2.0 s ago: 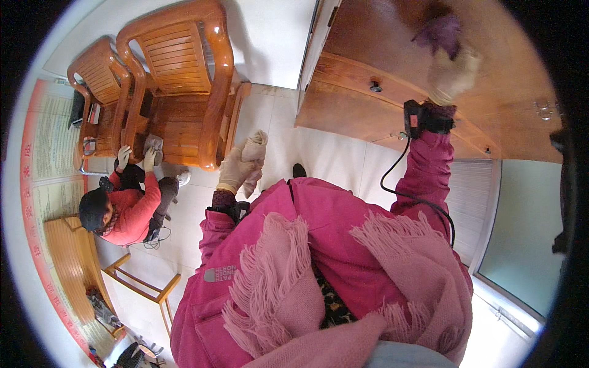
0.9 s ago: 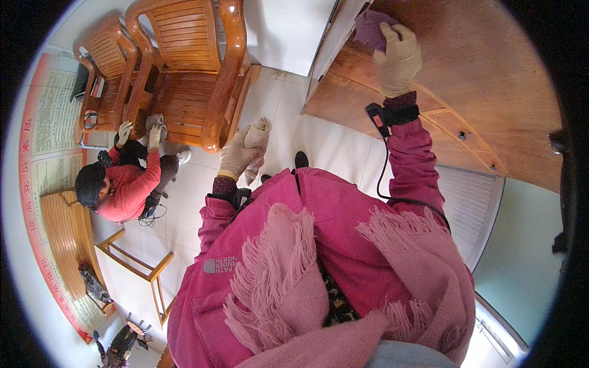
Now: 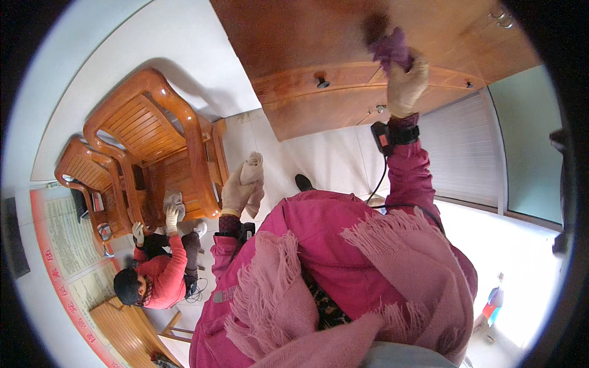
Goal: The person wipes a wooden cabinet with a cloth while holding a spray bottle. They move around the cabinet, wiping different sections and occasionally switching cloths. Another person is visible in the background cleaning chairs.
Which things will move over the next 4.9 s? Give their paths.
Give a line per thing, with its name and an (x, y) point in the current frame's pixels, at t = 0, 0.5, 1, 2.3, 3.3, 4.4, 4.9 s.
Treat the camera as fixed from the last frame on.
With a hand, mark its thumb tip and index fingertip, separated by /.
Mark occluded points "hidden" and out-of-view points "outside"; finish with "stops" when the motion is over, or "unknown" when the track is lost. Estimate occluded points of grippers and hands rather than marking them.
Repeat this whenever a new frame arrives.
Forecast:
purple cloth: (390, 50) (351, 19) (336, 84) (385, 67) (392, 66) (349, 86) (381, 100)
off-white cloth: (252, 173) (265, 153) (272, 145) (328, 93) (316, 94) (323, 94) (326, 95)
left hand: (257, 181)/(245, 163) (266, 162)/(255, 142) (273, 155)/(263, 133) (335, 98)/(329, 90) (317, 103)/(312, 86) (323, 105)/(321, 83) (326, 107)/(324, 82)
right hand: (388, 59)/(398, 51) (357, 36)/(360, 14) (347, 91)/(343, 77) (386, 73)/(390, 67) (390, 72)/(397, 67) (346, 87)/(348, 82) (378, 98)/(378, 96)

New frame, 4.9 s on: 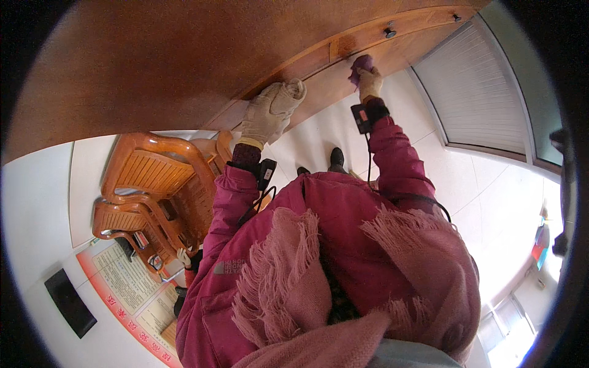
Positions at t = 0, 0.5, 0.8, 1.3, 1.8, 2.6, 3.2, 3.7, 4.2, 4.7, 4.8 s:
purple cloth: (361, 69) (308, 83) (311, 98) (291, 106) (258, 132) (390, 82) (399, 190) (382, 187) (362, 204) stops
off-white cloth: (288, 98) (290, 97) (278, 118) (251, 160) (247, 162) (267, 158) (284, 151) (289, 151) (298, 156) (298, 162) (298, 161)
left hand: (294, 111)/(281, 84) (292, 110)/(281, 85) (279, 132)/(269, 107) (255, 169)/(243, 152) (250, 170)/(238, 153) (268, 169)/(260, 150) (285, 160)/(285, 147) (289, 158)/(289, 148) (294, 163)/(299, 148) (295, 167)/(300, 156) (296, 167)/(300, 156)
right hand: (356, 68)/(356, 64) (299, 91)/(298, 85) (306, 95)/(307, 87) (288, 98)/(292, 91) (260, 130)/(257, 129) (398, 82)/(398, 77) (403, 186)/(402, 187) (381, 185)/(382, 184) (370, 204)/(367, 201) (374, 215)/(376, 208) (373, 216)/(374, 208)

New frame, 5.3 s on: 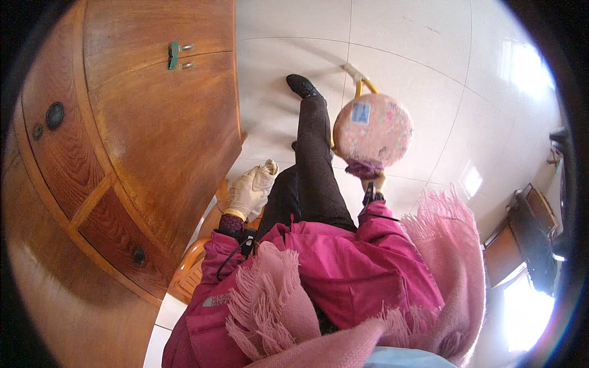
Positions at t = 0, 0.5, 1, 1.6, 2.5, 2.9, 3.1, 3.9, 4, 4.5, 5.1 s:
purple cloth: (363, 169) (374, 173) (223, 123) (116, 313) hidden hidden hidden hidden hidden hidden outside
off-white cloth: (264, 177) (249, 174) (201, 220) (186, 359) outside (217, 338) (218, 334) (236, 329) (236, 328) (239, 319) (240, 316)
round pink stool with yellow legs: (373, 131) (355, 147) hidden hidden hidden hidden hidden hidden hidden hidden hidden
left hand: (265, 188)/(261, 169) (252, 183)/(241, 163) (212, 235)/(192, 213) outside/(171, 347) outside/(199, 360) (229, 344)/(192, 330) (228, 340)/(194, 325) (250, 337)/(218, 321) (250, 335)/(218, 320) (251, 326)/(219, 311) (251, 322)/(222, 310)
right hand: (375, 169)/(372, 159) (380, 168)/(366, 165) (227, 125)/(224, 113) (104, 321)/(102, 292) unknown

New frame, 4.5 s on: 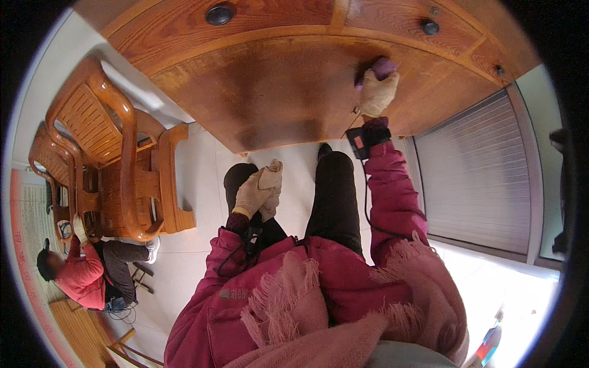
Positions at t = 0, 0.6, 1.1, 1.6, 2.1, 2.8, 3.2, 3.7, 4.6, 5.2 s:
purple cloth: (377, 71) (275, 63) (380, 80) (349, 80) (265, 94) (350, 89) (266, 79) (276, 93) (289, 106) (241, 146)
left hand: (273, 188)/(264, 168) (270, 188)/(261, 169) (267, 190)/(259, 171) (268, 191)/(259, 170) (268, 191)/(257, 170) (264, 191)/(257, 171) (266, 191)/(258, 171) (265, 193)/(256, 173) (269, 194)/(258, 172) (265, 193)/(254, 176)
right hand: (369, 70)/(380, 71) (260, 82)/(262, 69) (369, 88)/(378, 81) (336, 82)/(346, 79) (257, 108)/(257, 97) (349, 87)/(358, 83) (260, 91)/(264, 78) (274, 100)/(267, 91) (291, 102)/(298, 101) (241, 154)/(241, 144)

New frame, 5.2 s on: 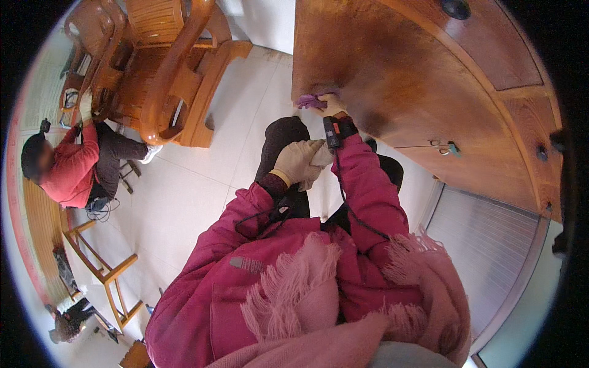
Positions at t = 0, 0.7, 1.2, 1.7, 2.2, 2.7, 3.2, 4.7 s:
purple cloth: (313, 100) (304, 78) (408, 115) (420, 111) (359, 75) (474, 123) (473, 96) (478, 132)
right hand: (309, 108)/(313, 98) (300, 83)/(306, 80) (403, 119)/(410, 119) (418, 107)/(427, 108) (357, 79)/(368, 73) (477, 125)/(481, 123) (468, 91)/(479, 94) (480, 132)/(487, 138)

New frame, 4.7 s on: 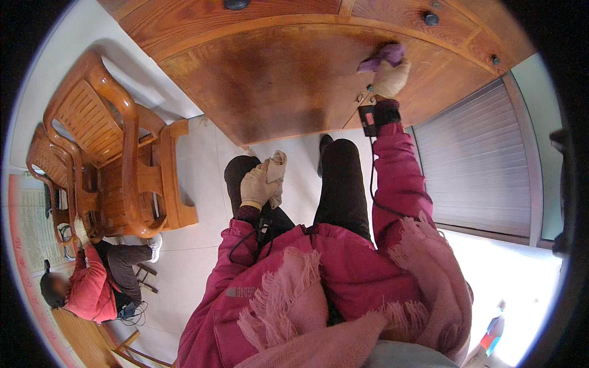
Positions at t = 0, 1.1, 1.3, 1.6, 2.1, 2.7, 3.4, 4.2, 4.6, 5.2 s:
purple cloth: (382, 58) (342, 131) (337, 139) (338, 141) (336, 138) (326, 137) stops
off-white cloth: (275, 170) (344, 53) (353, 34) (330, 85) (300, 64) (263, 102) (229, 74) (240, 128) (220, 94) (255, 26)
left hand: (279, 178)/(267, 159) (329, 65)/(342, 43) (356, 46)/(370, 31) (345, 103)/(360, 94) (311, 82)/(330, 70) (281, 110)/(291, 101) (232, 86)/(224, 61) (224, 123)/(226, 125) (204, 87)/(194, 89) (266, 47)/(247, 21)
right hand: (383, 57)/(393, 55) (350, 130)/(349, 123) (342, 141)/(341, 132) (343, 143)/(341, 135) (338, 143)/(337, 136) (331, 133)/(328, 128) (331, 141)/(329, 135) (338, 137)/(335, 126) (335, 137)/(332, 129) (331, 138)/(331, 132)

